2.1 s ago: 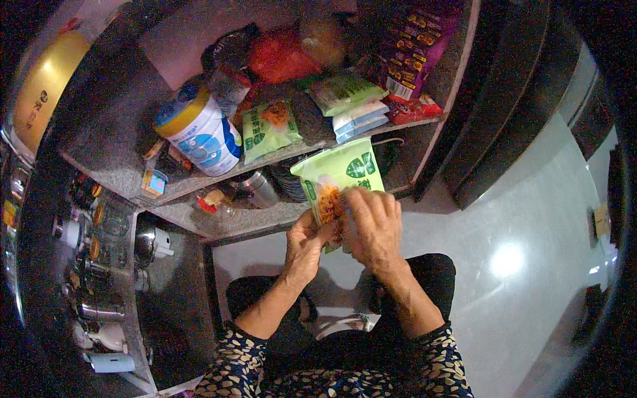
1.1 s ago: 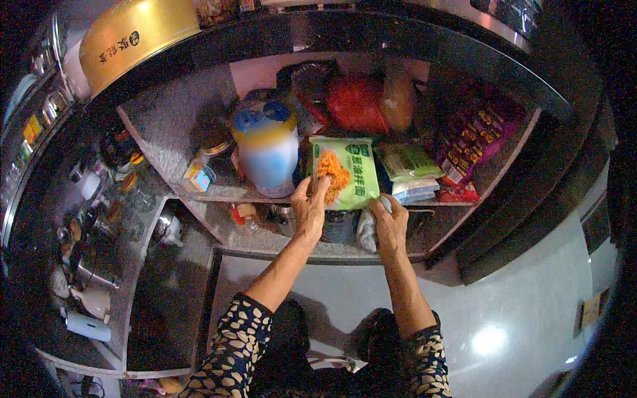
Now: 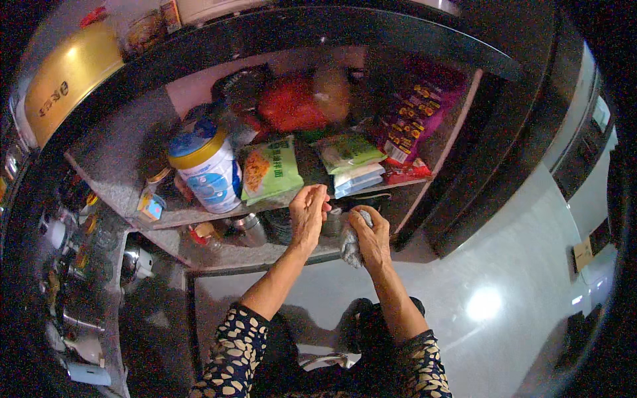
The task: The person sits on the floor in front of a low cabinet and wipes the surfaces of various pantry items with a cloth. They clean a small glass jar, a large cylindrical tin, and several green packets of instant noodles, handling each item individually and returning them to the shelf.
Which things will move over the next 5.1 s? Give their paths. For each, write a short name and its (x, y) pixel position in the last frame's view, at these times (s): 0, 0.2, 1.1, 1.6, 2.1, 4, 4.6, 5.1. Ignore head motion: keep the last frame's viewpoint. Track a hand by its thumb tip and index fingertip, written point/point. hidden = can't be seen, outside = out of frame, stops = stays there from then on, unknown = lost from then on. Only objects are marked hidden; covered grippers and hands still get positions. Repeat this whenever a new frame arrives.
green instant noodle packet: (348, 151) (348, 151) (348, 175) (339, 217) (336, 236) (361, 249) (348, 241) (344, 247)
grey cleaning cloth: (352, 240) (363, 238) (368, 226) (366, 267) (390, 248) (361, 242) (408, 242) (367, 237)
left hand: (321, 185)/(324, 189) (330, 164)/(334, 182) (337, 205)/(334, 218) (324, 226)/(327, 217) (334, 255)/(324, 231) (367, 278)/(356, 238) (354, 264)/(344, 235) (349, 269)/(343, 232)
right hand: (352, 211)/(349, 211) (364, 211)/(358, 212) (376, 189)/(362, 194) (367, 229)/(357, 232) (377, 245)/(398, 223) (365, 271)/(357, 238) (424, 229)/(436, 207) (362, 269)/(364, 235)

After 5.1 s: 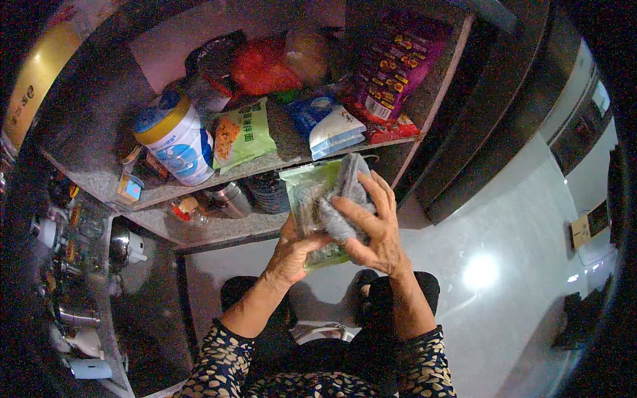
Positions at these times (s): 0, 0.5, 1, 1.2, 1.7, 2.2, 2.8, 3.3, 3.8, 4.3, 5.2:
green instant noodle packet: (320, 213) (336, 213) (334, 222) (344, 214) (330, 217) (329, 211) (313, 198) (308, 207) (300, 196) (326, 211) (312, 195)
grey cleaning cloth: (344, 201) (330, 209) (351, 198) (320, 206) (362, 197) (316, 205) (315, 233) (353, 203) (303, 231) (380, 220) (326, 224)
left hand: (326, 238)/(320, 197) (337, 247)/(330, 209) (342, 249)/(335, 211) (339, 245)/(332, 214) (320, 224)/(328, 204) (280, 208)/(324, 201) (287, 205)/(309, 198) (282, 207)/(306, 192) (268, 202)/(297, 191) (297, 211)/(316, 197) (281, 207)/(306, 195)
right hand: (341, 237)/(341, 199) (335, 234)/(334, 204) (350, 218)/(354, 192) (329, 234)/(325, 207) (362, 209)/(368, 184) (318, 234)/(313, 206) (322, 259)/(311, 233) (355, 193)/(355, 178) (313, 256)/(306, 231) (370, 209)/(364, 198) (325, 245)/(327, 209)

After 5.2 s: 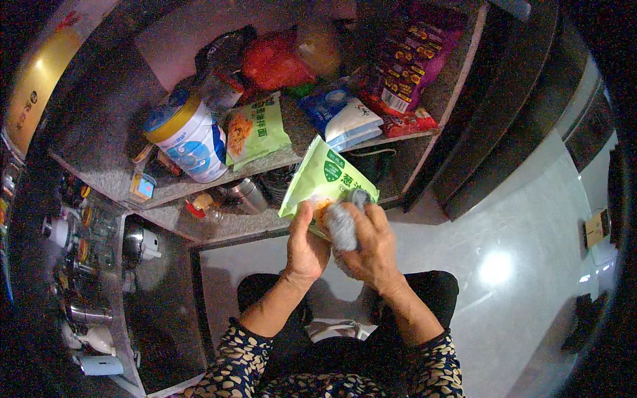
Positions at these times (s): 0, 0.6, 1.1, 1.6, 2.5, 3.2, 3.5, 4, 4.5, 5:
green instant noodle packet: (328, 191) (335, 214) (347, 216) (340, 216) (340, 221) (326, 204) (323, 205) (312, 199) (311, 199) (318, 207)
grey cleaning cloth: (343, 221) (360, 200) (340, 216) (381, 205) (360, 187) (323, 253) (343, 231) (376, 211) stops
left hand: (297, 204)/(323, 191) (324, 233)/(335, 207) (338, 240)/(336, 210) (325, 239)/(334, 205) (296, 201)/(338, 190) (264, 191)/(313, 179) (291, 200)/(317, 192) (295, 199)/(303, 189) (296, 204)/(302, 193) (312, 214)/(313, 196)
right hand: (342, 243)/(345, 206) (353, 230)/(359, 187) (340, 250)/(334, 210) (380, 197)/(384, 176) (360, 213)/(361, 177) (340, 283)/(321, 266) (345, 262)/(336, 230) (372, 216)/(383, 185) (370, 219)/(380, 186) (372, 224)/(377, 190)

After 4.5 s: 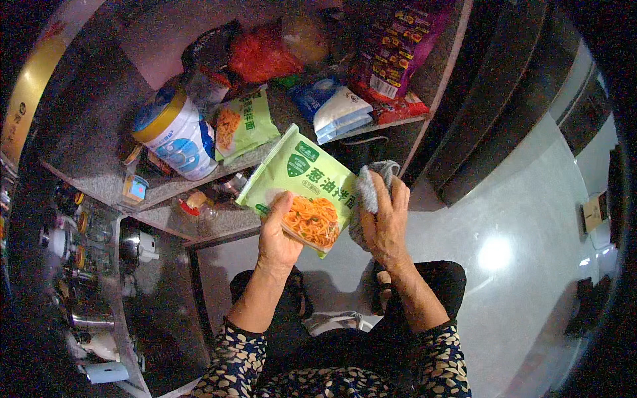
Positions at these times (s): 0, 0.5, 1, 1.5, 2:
green instant noodle packet: (302, 190) (309, 197) (320, 209) (314, 200) (329, 210)
grey cleaning cloth: (369, 197) (366, 201) (376, 208) (350, 211) (364, 198)
left hand: (286, 196)/(292, 184) (303, 204)/(304, 187) (313, 218)/(315, 198) (313, 207)/(313, 189) (335, 227)/(331, 199)
right hand: (364, 207)/(371, 173) (365, 212)/(369, 177) (375, 198)/(367, 176) (357, 236)/(348, 207) (361, 221)/(361, 187)

